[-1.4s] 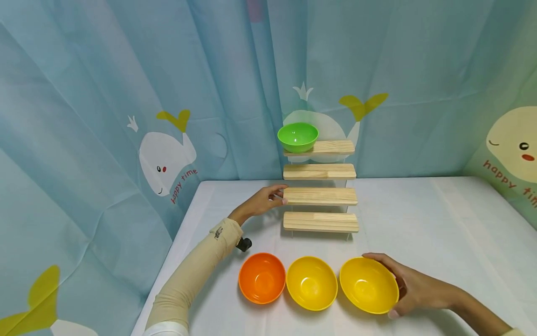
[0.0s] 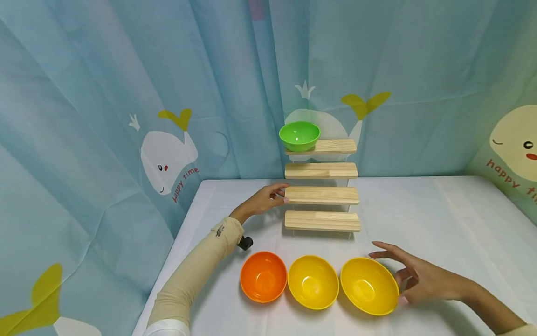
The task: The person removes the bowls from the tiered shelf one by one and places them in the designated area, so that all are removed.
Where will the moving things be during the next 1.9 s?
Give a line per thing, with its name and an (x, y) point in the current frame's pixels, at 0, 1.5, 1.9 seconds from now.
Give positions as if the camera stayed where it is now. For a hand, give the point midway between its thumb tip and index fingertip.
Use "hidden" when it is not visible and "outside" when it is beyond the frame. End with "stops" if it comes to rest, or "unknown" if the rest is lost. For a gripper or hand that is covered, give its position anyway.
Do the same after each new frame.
right hand: (396, 267) (359, 161) (341, 139)

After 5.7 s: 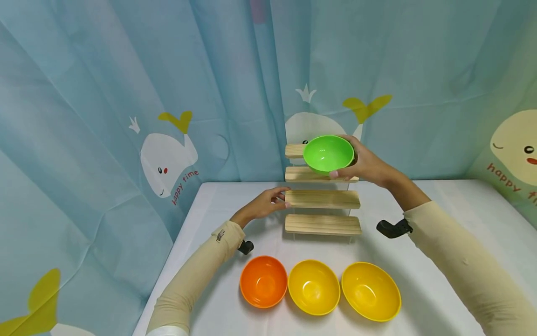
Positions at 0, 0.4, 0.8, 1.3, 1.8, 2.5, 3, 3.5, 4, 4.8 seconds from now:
green plastic bowl: (328, 154) (342, 167) (356, 178) (378, 199) (396, 224) (425, 259) (429, 281) (429, 286) stops
left hand: (300, 197) (301, 197) (301, 197) (301, 197) (301, 197) (301, 197) (301, 197) (301, 197) (301, 197) (279, 196)
right hand: (344, 154) (357, 169) (372, 179) (393, 201) (412, 224) (443, 258) (444, 276) (445, 283) (443, 282) (462, 237)

